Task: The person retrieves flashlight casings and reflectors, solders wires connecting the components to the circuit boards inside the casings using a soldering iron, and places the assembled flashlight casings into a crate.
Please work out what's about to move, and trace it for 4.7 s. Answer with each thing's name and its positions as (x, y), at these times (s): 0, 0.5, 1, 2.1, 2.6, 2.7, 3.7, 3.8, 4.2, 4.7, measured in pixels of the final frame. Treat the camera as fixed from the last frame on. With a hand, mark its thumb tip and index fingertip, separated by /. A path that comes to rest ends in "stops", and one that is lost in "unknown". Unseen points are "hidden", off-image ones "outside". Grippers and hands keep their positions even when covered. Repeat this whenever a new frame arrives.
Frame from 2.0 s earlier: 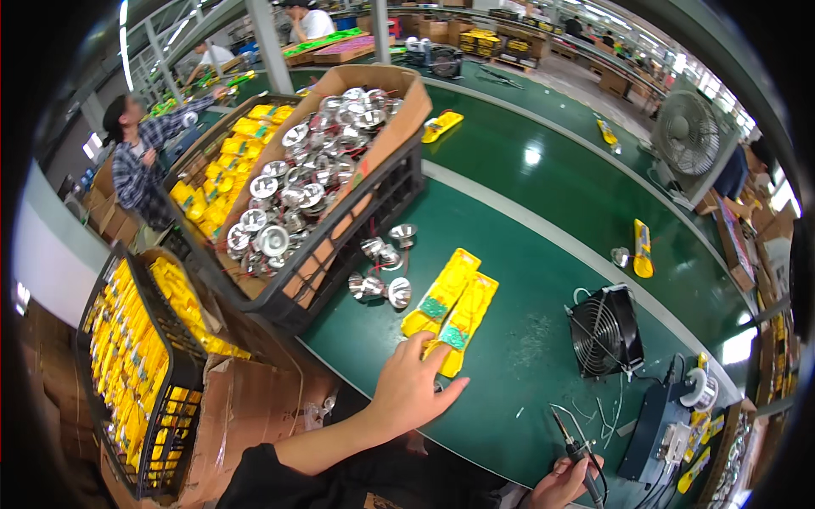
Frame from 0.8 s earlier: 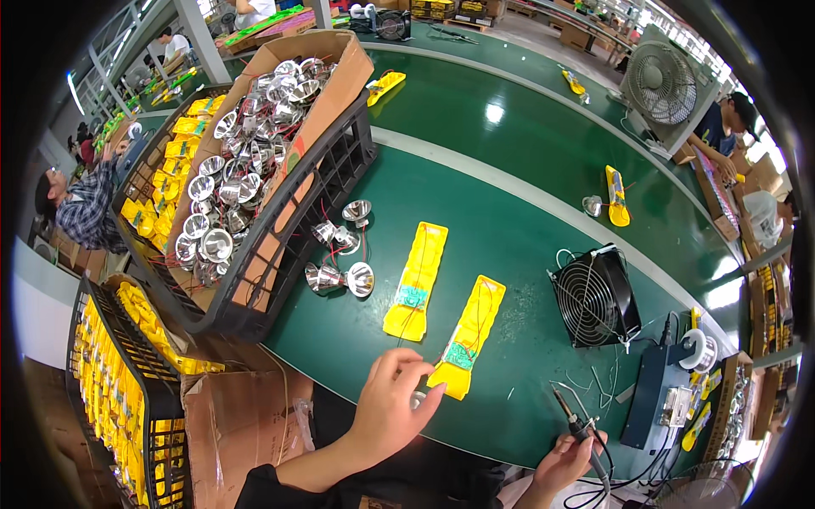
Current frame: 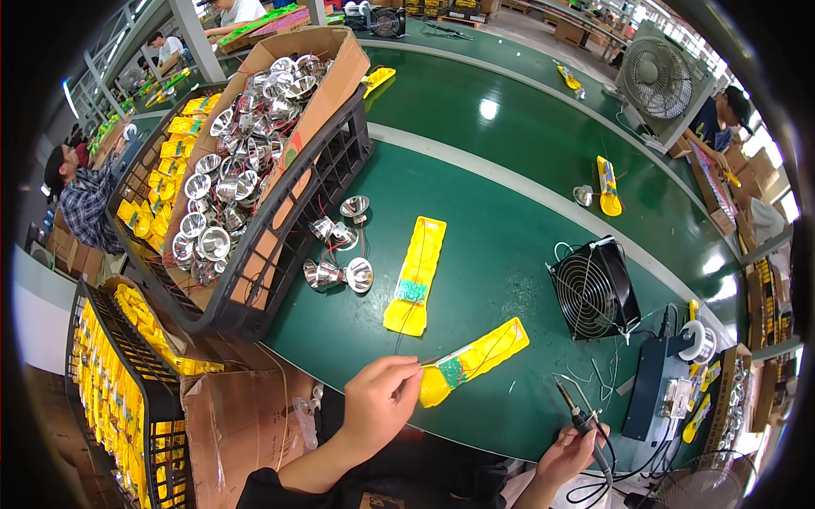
soldering iron: (583, 424) (579, 424) (569, 421) (574, 433) (549, 435) (550, 435) (536, 428) stops
yellow flashlight casing with circuit board: (475, 359) (484, 358) (496, 354) (509, 355) stops
silver reflector with wires: (411, 394) (406, 393) (422, 389) (431, 380) hidden hidden hidden hidden hidden hidden
left hand: (417, 375)/(416, 369) (427, 380)/(424, 377) (444, 379)/(439, 379) (472, 383)/(466, 379) (474, 389)/(468, 385) stops
right hand: (595, 432)/(590, 427) (588, 428)/(593, 425) (570, 427)/(577, 427) (587, 441)/(588, 436) (556, 448)/(564, 440) (555, 447)/(564, 439) (540, 441)/(554, 436) stops

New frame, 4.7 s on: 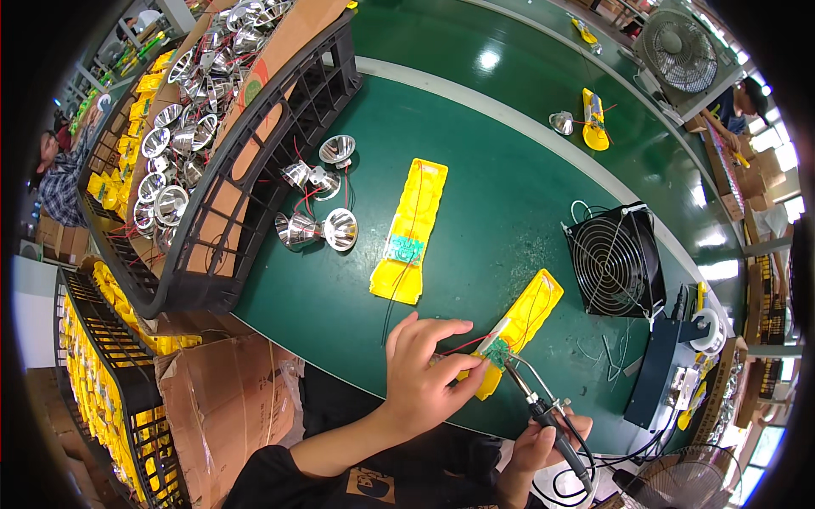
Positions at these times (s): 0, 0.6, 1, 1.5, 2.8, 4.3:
soldering iron: (542, 412) (561, 419) (560, 420) (559, 423) (547, 417) (546, 414)
left hand: (479, 365)/(470, 365) (482, 366)/(470, 359) (469, 358)/(468, 352) (473, 380)/(473, 378) stops
right hand: (548, 428)/(560, 420) (580, 436)/(572, 428) (577, 434)/(572, 427) (576, 432)/(566, 432) (555, 433)/(562, 425) (556, 431)/(562, 422)

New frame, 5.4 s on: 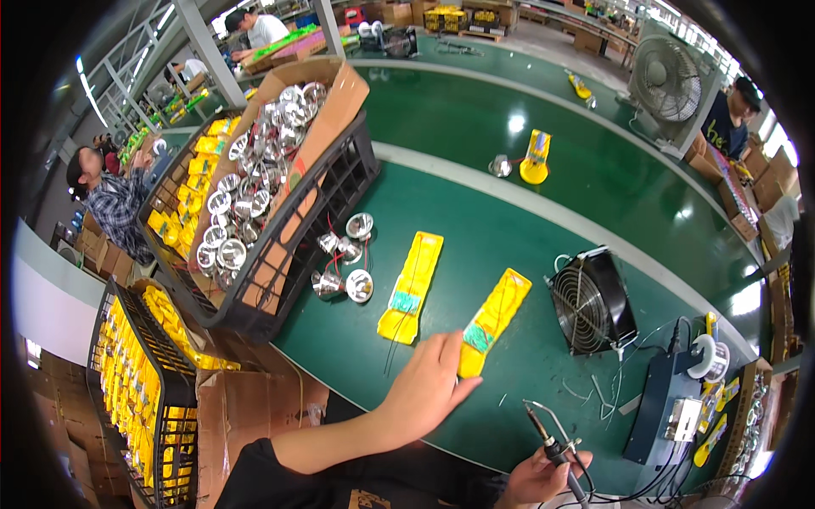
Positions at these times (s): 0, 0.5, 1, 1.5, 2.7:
soldering iron: (556, 453) (542, 443) (547, 433) (552, 422) hidden
yellow flashlight casing with circuit board: (492, 319) (441, 162) (407, 106) (394, 100) (429, 91)
silver reflector with wires: hidden (441, 217) (415, 170) (387, 123) (393, 155)
left hand: (474, 379)/(461, 330) (437, 198)/(423, 191) (402, 118)/(392, 110) (448, 195)/(434, 178) (441, 120)/(416, 116)
right hand: (567, 465)/(564, 458) (546, 459)/(557, 449) (532, 443)/(540, 441) (568, 441)/(560, 442) (558, 435)/(567, 429)

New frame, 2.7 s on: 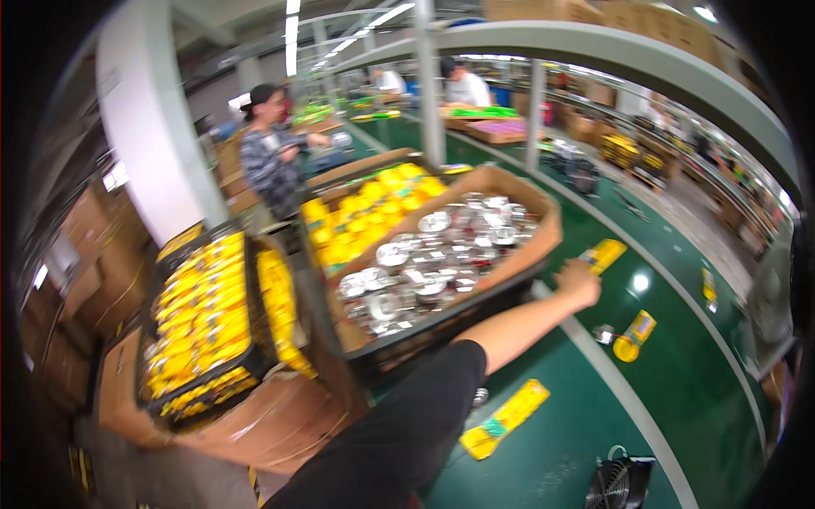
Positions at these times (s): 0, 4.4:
yellow flashlight casing with circuit board: (599, 258) (188, 279)
silver reflector with wires: (541, 290) (164, 292)
left hand: (592, 281)/(575, 266) (202, 284)/(194, 280)

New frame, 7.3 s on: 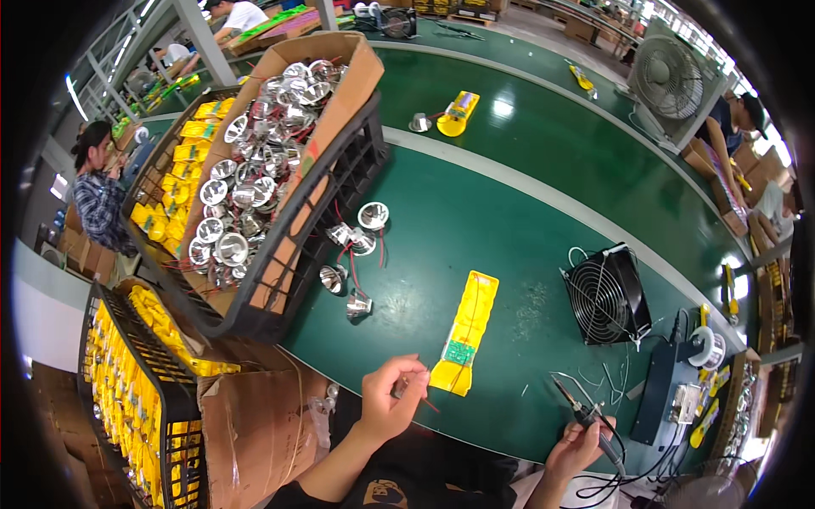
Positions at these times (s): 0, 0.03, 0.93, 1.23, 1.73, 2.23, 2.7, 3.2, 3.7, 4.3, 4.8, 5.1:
soldering iron: (586, 416) (585, 415) (573, 402) (543, 386) (531, 383) (530, 382) (536, 385) (532, 384) (530, 384) (537, 385) (550, 385) (563, 385)
silver reflector with wires: (401, 387) (403, 391) (432, 396) (434, 394) (434, 391) (436, 391) (437, 391) (437, 390) (437, 390) (438, 390) (431, 392) (427, 393)
left hand: (423, 373)/(422, 370) (427, 377)/(425, 375) (454, 381)/(442, 380) (455, 375)/(445, 375) (454, 373)/(444, 374) (455, 371)/(447, 373) (455, 372)/(447, 373) (455, 371)/(447, 373) (455, 372)/(447, 373) (456, 371)/(447, 373) (455, 388)/(452, 374) (458, 398)/(458, 385)
right hand: (600, 423)/(598, 419) (598, 423)/(597, 420) (592, 406)/(597, 400) (556, 386)/(565, 380) (543, 384)/(556, 379) (542, 385)/(555, 378) (548, 387)/(560, 380) (544, 387)/(558, 380) (542, 388)/(556, 381) (551, 386)/(561, 380) (566, 388)/(571, 382) (582, 387)/(584, 382)

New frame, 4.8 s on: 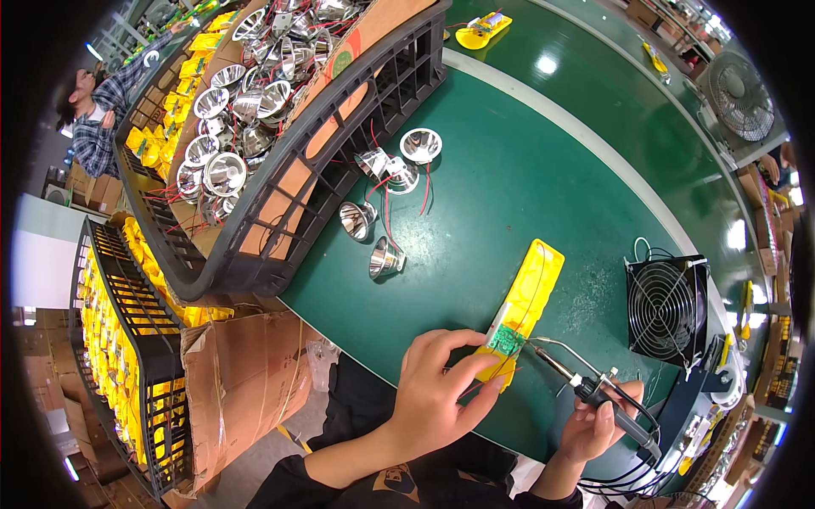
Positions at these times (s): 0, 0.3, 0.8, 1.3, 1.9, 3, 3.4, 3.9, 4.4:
soldering iron: (591, 393) (603, 396) (606, 397) (605, 397) (576, 396) (573, 392) (575, 393) (592, 394) (601, 396)
left hand: (487, 377)/(489, 363) (487, 387)/(493, 376) (496, 384)/(499, 376) (486, 365)/(482, 363) (486, 368)/(479, 370) stops
right hand: (611, 404)/(611, 392) (625, 405)/(623, 395) (628, 408)/(626, 397) (621, 406)/(624, 397) (592, 406)/(601, 394) (590, 402)/(599, 392) (592, 402)/(601, 392) (612, 404)/(613, 392) (619, 403)/(620, 394)

